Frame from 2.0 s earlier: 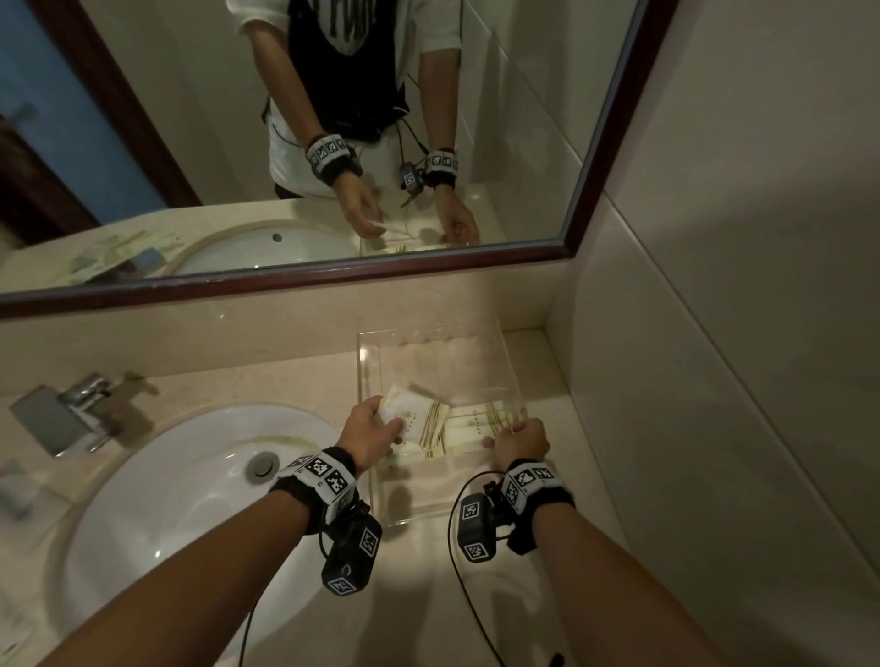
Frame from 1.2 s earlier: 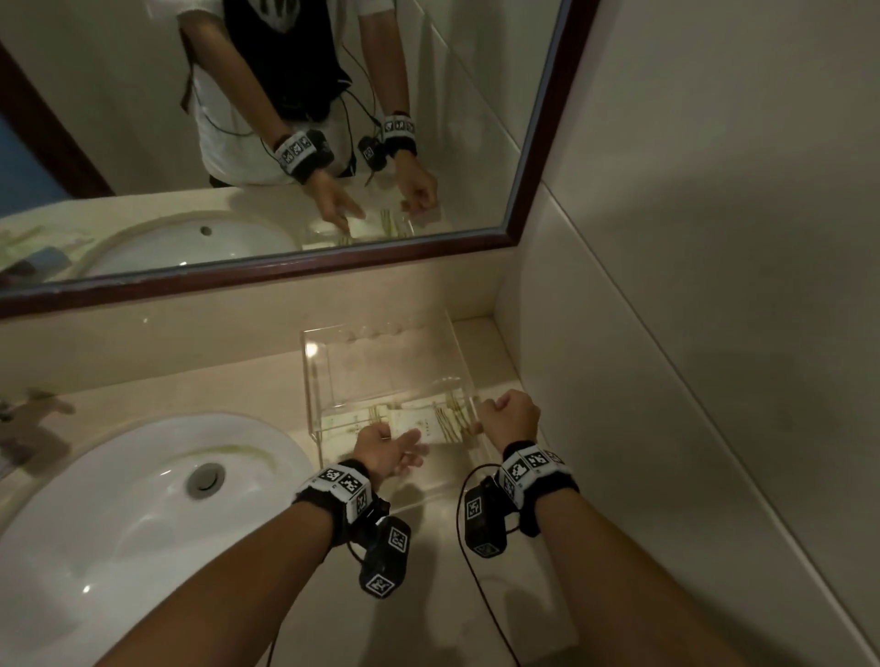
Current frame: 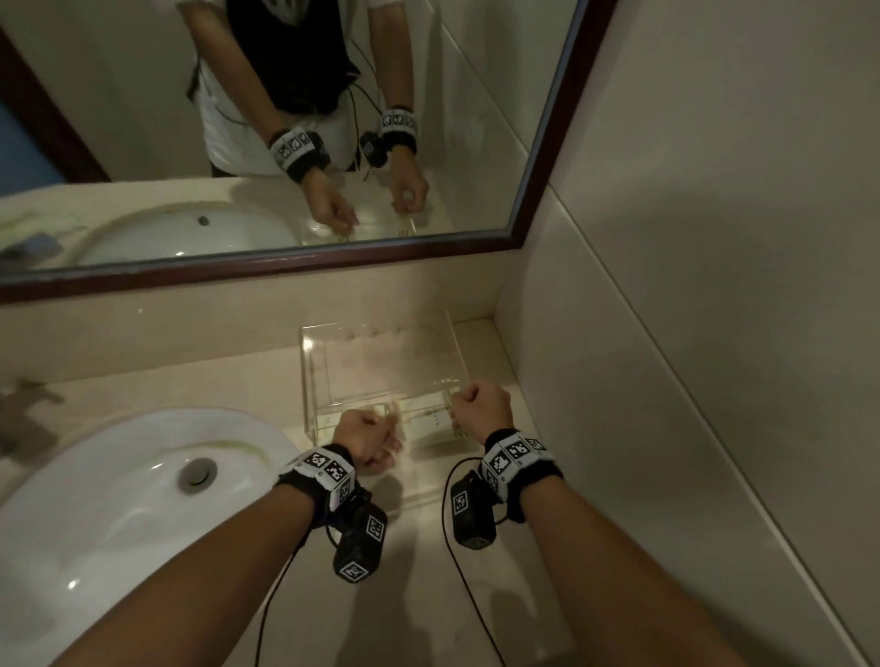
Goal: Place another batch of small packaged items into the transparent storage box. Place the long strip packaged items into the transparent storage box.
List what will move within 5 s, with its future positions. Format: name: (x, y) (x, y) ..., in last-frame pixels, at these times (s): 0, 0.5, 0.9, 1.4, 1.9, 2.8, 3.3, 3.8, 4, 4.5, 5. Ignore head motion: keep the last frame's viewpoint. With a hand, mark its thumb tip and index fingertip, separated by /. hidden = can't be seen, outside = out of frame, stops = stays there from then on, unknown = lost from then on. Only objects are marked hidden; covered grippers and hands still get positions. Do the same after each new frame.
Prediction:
left hand: (394, 414)/(391, 433) (260, 424)/(251, 436) outside/(1, 517) outside outside outside outside outside outside outside outside
right hand: (457, 399)/(464, 403) (320, 412)/(321, 422) (102, 474)/(110, 479) outside outside outside outside outside outside outside outside

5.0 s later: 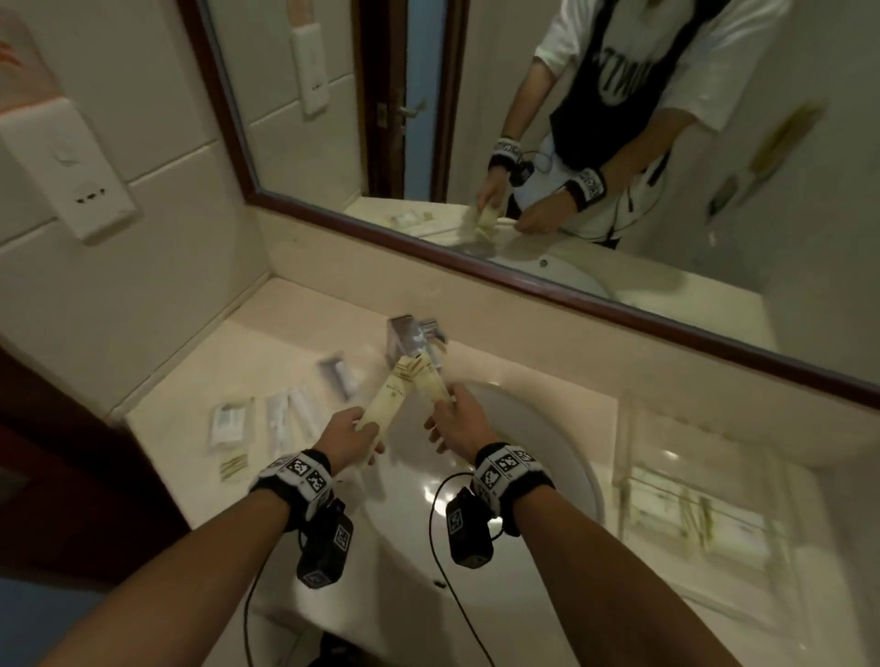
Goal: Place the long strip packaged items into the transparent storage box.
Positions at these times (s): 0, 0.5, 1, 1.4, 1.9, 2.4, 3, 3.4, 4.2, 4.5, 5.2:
long cream striped packet: (386, 400) (565, 450) (657, 476) (638, 470) (633, 468) (636, 478) (705, 550) (704, 558) (696, 566) (702, 570) (691, 553)
long cream striped packet: (432, 385) (613, 453) (688, 551) (664, 548) (662, 557) (679, 552) (723, 584) (723, 584) hidden hidden hidden
left hand: (372, 426)/(377, 425) (546, 466)/(545, 464) (634, 488)/(635, 485) (620, 482)/(618, 482) (617, 481)/(616, 481) (621, 491)/(620, 491) (672, 547)/(682, 557) (683, 564)/(684, 547) (658, 585)/(674, 546) (683, 571)/(690, 544) (681, 521)/(663, 518)
right hand: (437, 400)/(435, 399) (636, 477)/(629, 480) (702, 581)/(712, 561) (699, 567)/(684, 547) (687, 565)/(667, 539) (698, 556)/(689, 554) (823, 586)/(818, 599) (858, 627)/(850, 635) (831, 607)/(824, 614) (830, 608)/(825, 615) (790, 555)/(787, 562)

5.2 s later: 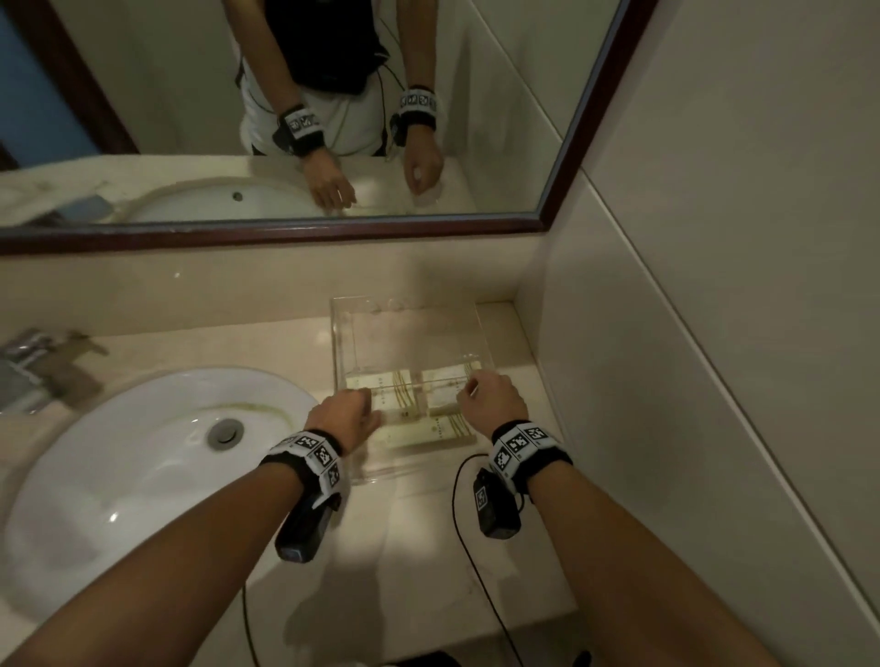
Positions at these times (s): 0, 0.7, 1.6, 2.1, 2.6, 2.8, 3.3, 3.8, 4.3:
long cream striped packet: hidden outside outside outside outside outside outside outside (127, 404)
long white translucent packet: hidden outside outside outside outside outside outside outside (193, 377)
left hand: (380, 411)/(365, 417) (113, 431)/(97, 446) outside outside outside outside outside outside (106, 446)/(94, 463)
right hand: (465, 391)/(467, 398) (190, 388)/(202, 390) outside outside outside outside outside outside (189, 405)/(209, 388)

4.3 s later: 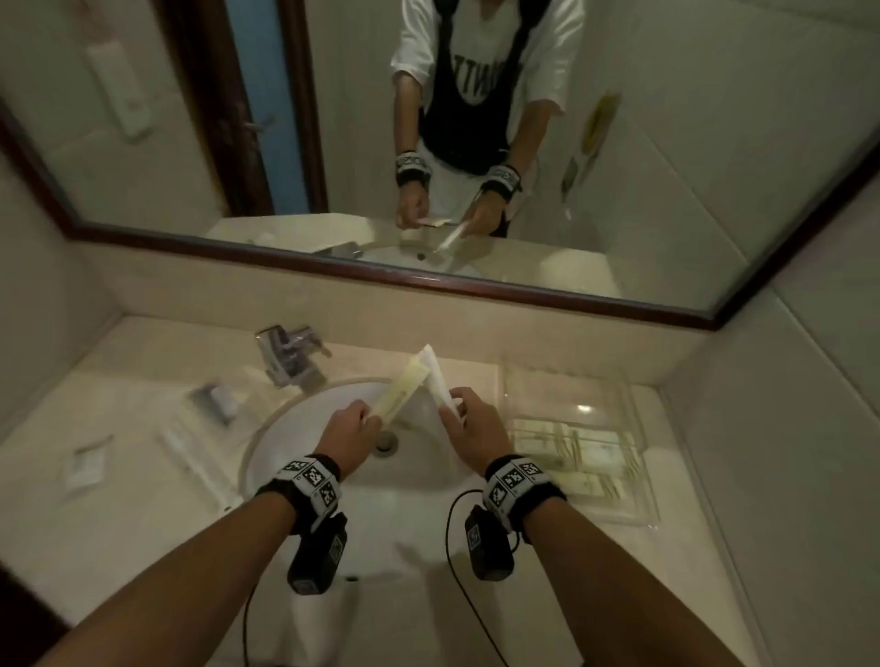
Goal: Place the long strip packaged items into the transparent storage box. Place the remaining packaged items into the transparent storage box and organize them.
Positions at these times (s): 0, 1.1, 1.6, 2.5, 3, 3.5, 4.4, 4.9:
long cream striped packet: (397, 392) (595, 483) (598, 485) (569, 479) stops
long white translucent packet: (439, 384) (672, 466) (673, 464) (577, 505) (568, 511) stops
left hand: (377, 418)/(370, 428) (574, 491)/(565, 468) (567, 511)/(562, 485) (540, 495)/(539, 487) (525, 509)/(526, 512) (512, 493)/(513, 492) (241, 495)/(242, 498) (122, 533)/(117, 521)
right hand: (441, 404)/(447, 395) (673, 486)/(675, 481) (675, 483)/(676, 480) (605, 513)/(601, 501) (632, 521)/(604, 506) (611, 501)/(600, 500) (342, 444)/(333, 450) (204, 467)/(220, 459)

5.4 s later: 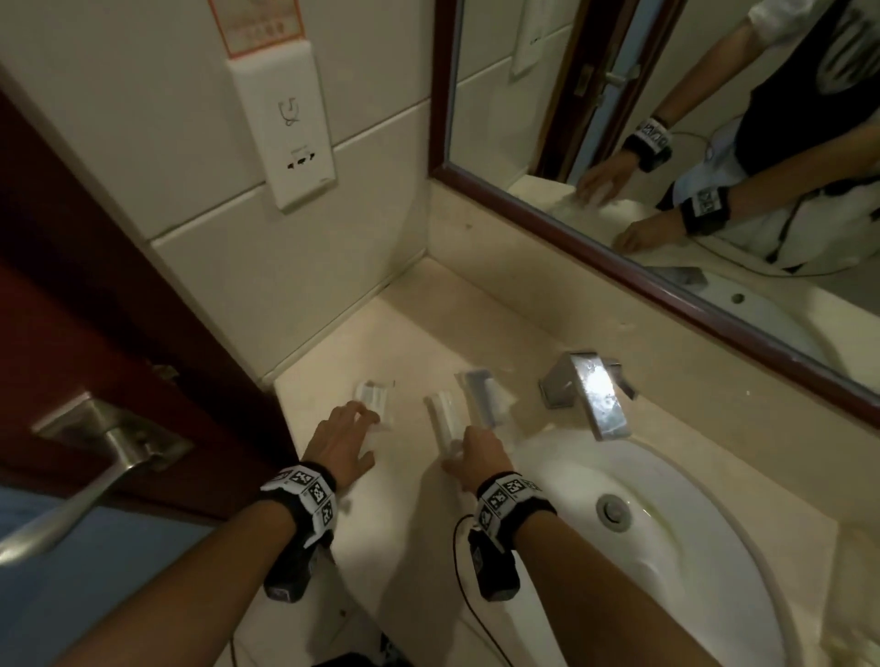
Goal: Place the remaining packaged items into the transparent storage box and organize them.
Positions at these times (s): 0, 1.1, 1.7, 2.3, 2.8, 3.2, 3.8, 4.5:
long white translucent packet: (447, 426) (519, 398) (801, 542) outside outside outside outside outside
small clear cotton swab packet: (371, 402) (439, 384) (755, 517) outside outside outside outside outside
left hand: (372, 453)/(377, 419) (419, 411)/(435, 405) (733, 544)/(755, 538) outside outside outside outside outside
right hand: (444, 459)/(460, 453) (521, 438)/(534, 445) (827, 613)/(838, 601) outside outside outside outside outside

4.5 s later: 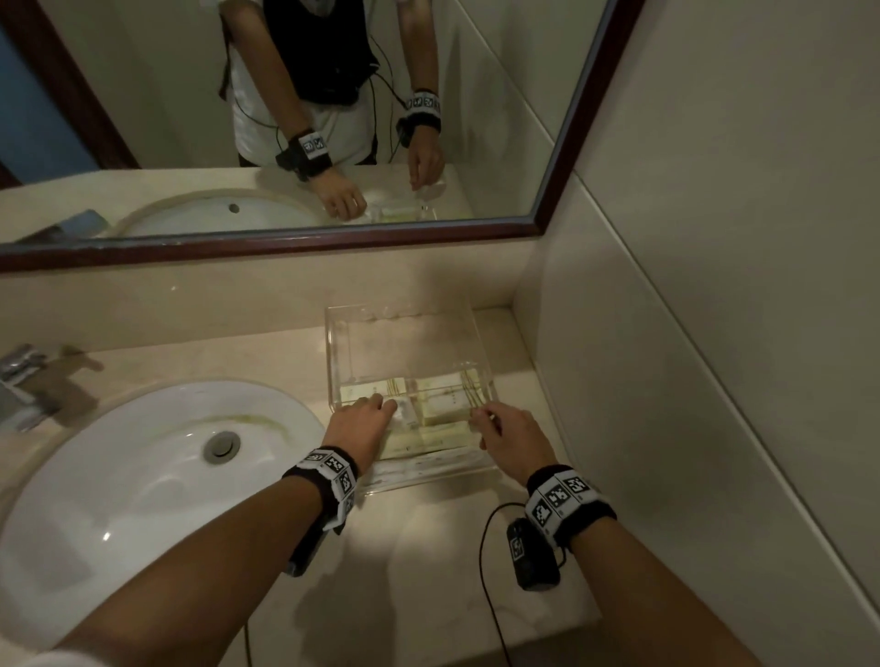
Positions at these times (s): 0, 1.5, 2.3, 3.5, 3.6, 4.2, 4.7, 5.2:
small clear cotton swab packet: (399, 410) (379, 410) stops
frosted packet with dark razor: outside outside outside outside outside (142, 465) (396, 424) (406, 438)
left hand: (370, 426)/(385, 410) (325, 414)/(315, 413) outside outside outside (43, 468)/(26, 478) (276, 407)/(268, 413) (322, 411)/(315, 416)
right hand: (476, 412)/(477, 429) (388, 386)/(394, 405) (82, 481)/(98, 481) outside outside (174, 446)/(163, 432) (439, 404)/(425, 402) (444, 421)/(445, 401)

